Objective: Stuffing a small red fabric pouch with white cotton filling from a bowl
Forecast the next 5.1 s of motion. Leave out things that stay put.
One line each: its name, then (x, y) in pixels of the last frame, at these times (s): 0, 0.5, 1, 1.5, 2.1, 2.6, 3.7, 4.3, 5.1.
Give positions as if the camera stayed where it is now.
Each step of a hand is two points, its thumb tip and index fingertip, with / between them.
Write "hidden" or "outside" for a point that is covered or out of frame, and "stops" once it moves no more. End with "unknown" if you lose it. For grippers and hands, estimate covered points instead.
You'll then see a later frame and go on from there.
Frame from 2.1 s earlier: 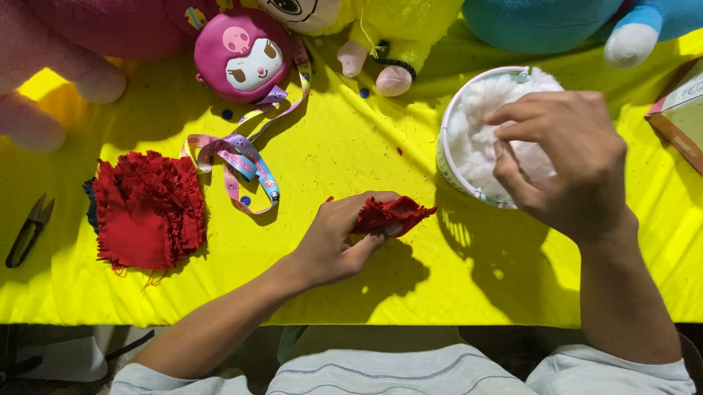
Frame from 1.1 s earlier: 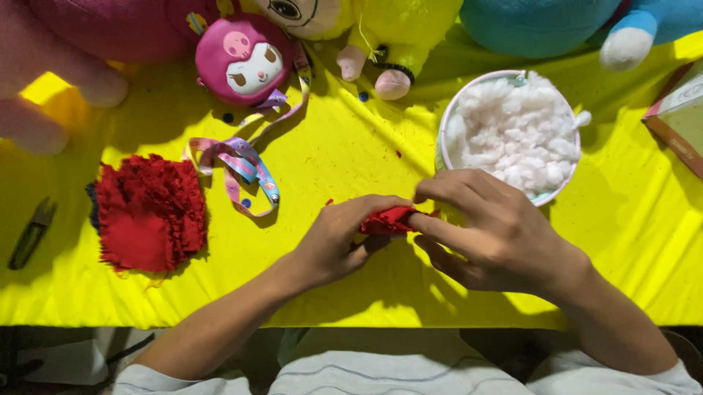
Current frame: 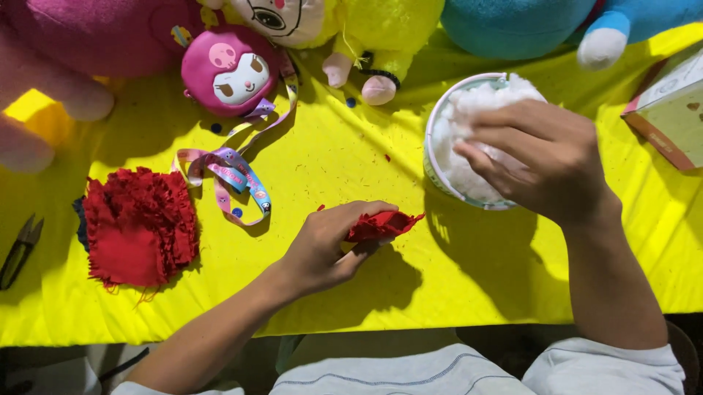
small red fabric pouch: (380, 226) (374, 225) (380, 229) (379, 229) (378, 229) (383, 232) (376, 235) (372, 240) (368, 243)
left hand: (380, 243)/(390, 210) (378, 240)/(390, 207) (383, 242)/(386, 216) (382, 239)/(390, 216) (378, 237)/(391, 213) (381, 240)/(396, 216) (382, 250)/(392, 218) (369, 254)/(385, 223) (366, 255)/(366, 234)
right hand: (452, 146)/(469, 142) (402, 237)/(397, 215) (399, 254)/(393, 226) (409, 246)/(393, 229) (404, 237)/(404, 224) (409, 237)/(406, 223) (402, 251)/(392, 234) (396, 280)/(388, 243) (376, 280)/(377, 249)

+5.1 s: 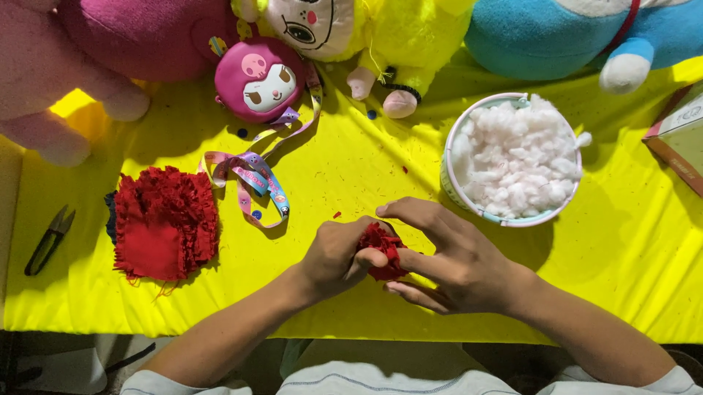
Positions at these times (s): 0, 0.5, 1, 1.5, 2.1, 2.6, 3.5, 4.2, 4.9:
small red fabric pouch: (382, 250) (377, 241) (391, 237) stops
left hand: (380, 262)/(379, 241) (382, 268)/(393, 220) (391, 250)/(406, 217) (402, 259)/(404, 222) (400, 254)/(407, 215) (402, 256)/(407, 216) (401, 257)/(408, 218) stops
right hand: (389, 287)/(391, 257) (401, 256)/(389, 249) (424, 239)/(410, 239) (471, 209)/(474, 189) (478, 190)/(475, 170) (483, 180)/(474, 173) (475, 174)/(469, 148) (471, 187)/(472, 175) (508, 160)/(488, 164)

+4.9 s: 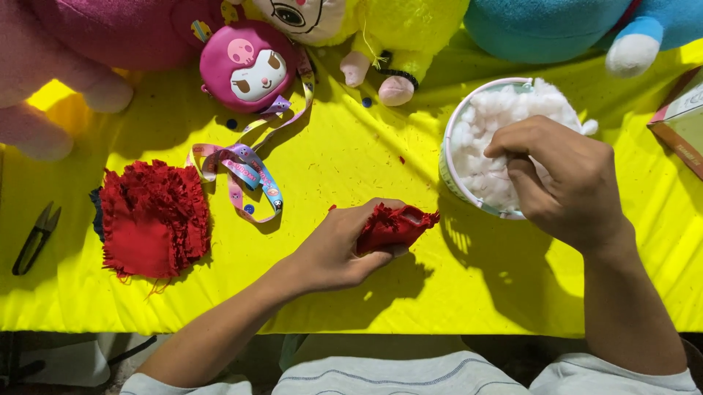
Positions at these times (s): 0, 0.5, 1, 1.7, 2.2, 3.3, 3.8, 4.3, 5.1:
small red fabric pouch: (393, 227) (392, 227) (393, 227) (390, 225) (389, 232) (392, 238) (392, 242) (390, 248) (390, 250)
small white cotton tuft: hidden (507, 146) (503, 153) (426, 216) hidden hidden hidden hidden hidden
left hand: (404, 254)/(412, 215) (404, 254)/(412, 216) (404, 255)/(412, 218) (400, 248)/(409, 211) (401, 253)/(411, 219) (401, 253)/(410, 225) (405, 265)/(410, 222) (406, 273)/(407, 241) (404, 276)/(400, 241)
right hand: (515, 151)/(493, 156) (532, 144)/(504, 127) (526, 153)/(492, 125) (433, 233)/(448, 217) (422, 247)/(422, 227) (407, 264)/(407, 233) (422, 269)/(405, 238) (415, 278)/(398, 256) (404, 273)/(413, 255)

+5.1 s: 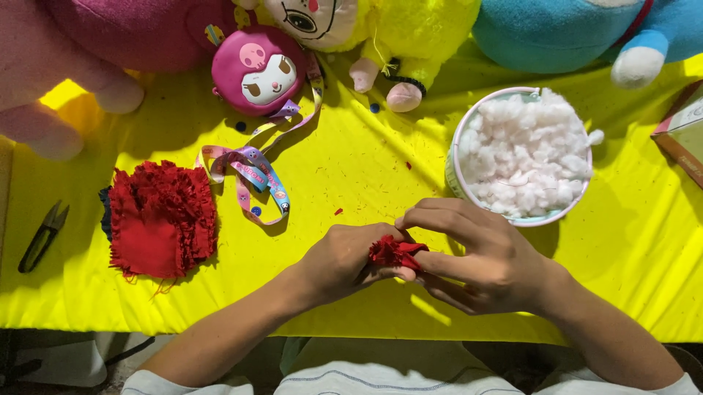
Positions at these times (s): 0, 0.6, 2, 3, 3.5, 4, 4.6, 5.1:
small red fabric pouch: (394, 253) (399, 257) (392, 222) stops
left hand: (408, 279)/(404, 244) (407, 275)/(403, 249) (402, 244)/(402, 209) (401, 241)/(402, 207) (401, 242)/(404, 208) (403, 242)/(404, 209) (402, 244)/(406, 211) (401, 238)/(409, 207)
right hand: (409, 276)/(419, 258) (410, 275)/(423, 257) (484, 186)/(481, 170) (493, 174)/(487, 158) (504, 157)/(506, 155) (506, 173)/(503, 165) (504, 167)/(500, 156) (454, 217)/(455, 201)

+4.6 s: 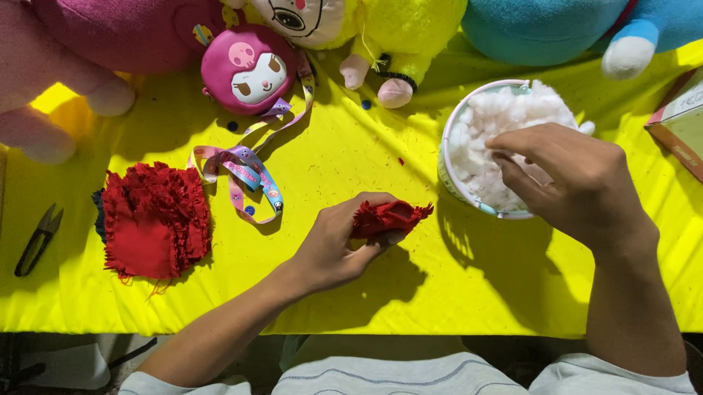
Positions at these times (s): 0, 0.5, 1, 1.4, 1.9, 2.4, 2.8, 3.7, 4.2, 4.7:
small red fabric pouch: (388, 218) (391, 219) (389, 226) (390, 228) (390, 231) (393, 242) (397, 246) (394, 247) (393, 236) (389, 225)
small white cotton tuft: hidden (499, 192) (409, 227) (410, 225) hidden hidden hidden hidden hidden hidden
left hand: (396, 240)/(399, 207) (395, 234)/(402, 203) (395, 239)/(405, 210) (397, 244)/(406, 213) (394, 245)/(401, 215) (396, 253)/(407, 231) (398, 258)/(411, 230) (397, 257)/(405, 233) (399, 249)/(404, 221) (398, 239)/(400, 210)
right hand: (495, 161)/(491, 149) (446, 211)/(446, 195) (417, 239)/(414, 221) (419, 238)/(415, 226) (414, 253)/(410, 229) (424, 264)/(410, 242) (429, 257)/(423, 238) (426, 269)/(418, 248) (455, 240)/(441, 224) (486, 170)/(482, 154)

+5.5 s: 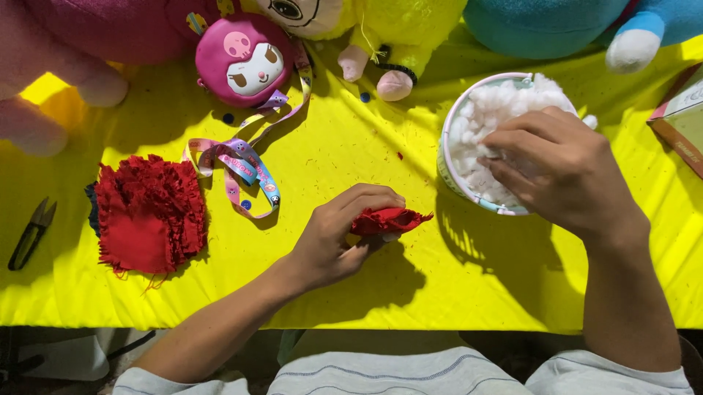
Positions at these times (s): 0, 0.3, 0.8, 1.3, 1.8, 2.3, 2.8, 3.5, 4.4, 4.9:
small red fabric pouch: (388, 222) (388, 223) (388, 222) (389, 223) (390, 222) (388, 228) (386, 231) (384, 231) (378, 244) (380, 239)
left hand: (394, 235)/(399, 205) (394, 235)/(400, 207) (397, 235)/(399, 206) (397, 237)/(401, 208) (398, 237)/(401, 207) (398, 248)/(400, 212) (396, 246)/(399, 216) (398, 246)/(399, 216) (401, 280)/(392, 232) (398, 270)/(395, 218)
right hand: (486, 164)/(488, 147) (491, 152)/(493, 143) (496, 153)/(486, 153) (503, 171)/(476, 141) (499, 155)/(511, 127) (423, 231)/(413, 218) (420, 253)/(402, 229) (413, 268)/(396, 232) (395, 289)/(387, 257) (403, 268)/(398, 243)

